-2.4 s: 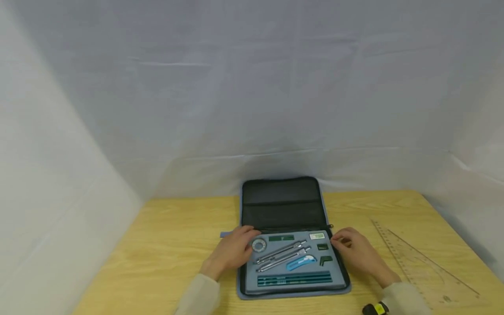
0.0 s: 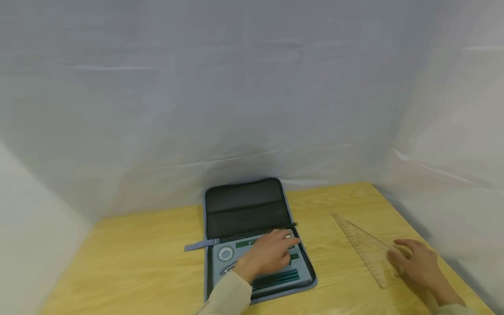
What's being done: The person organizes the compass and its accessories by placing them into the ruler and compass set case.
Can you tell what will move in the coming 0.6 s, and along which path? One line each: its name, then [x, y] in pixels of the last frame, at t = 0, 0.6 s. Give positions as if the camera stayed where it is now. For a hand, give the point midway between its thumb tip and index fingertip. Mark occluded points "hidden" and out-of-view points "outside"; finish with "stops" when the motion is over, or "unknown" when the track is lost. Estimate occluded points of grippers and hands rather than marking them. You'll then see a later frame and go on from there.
left hand: [287, 243] [318, 246]
right hand: [381, 242] [392, 255]

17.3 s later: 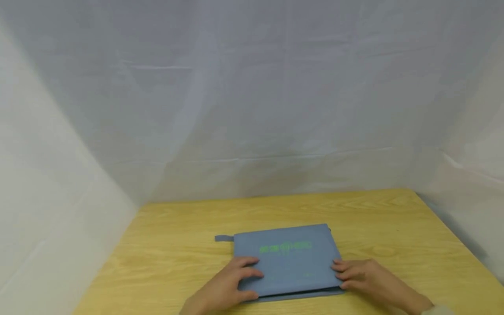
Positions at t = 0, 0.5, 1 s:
left hand: [255, 281] [260, 268] [265, 274]
right hand: [329, 276] [309, 261] [305, 267]

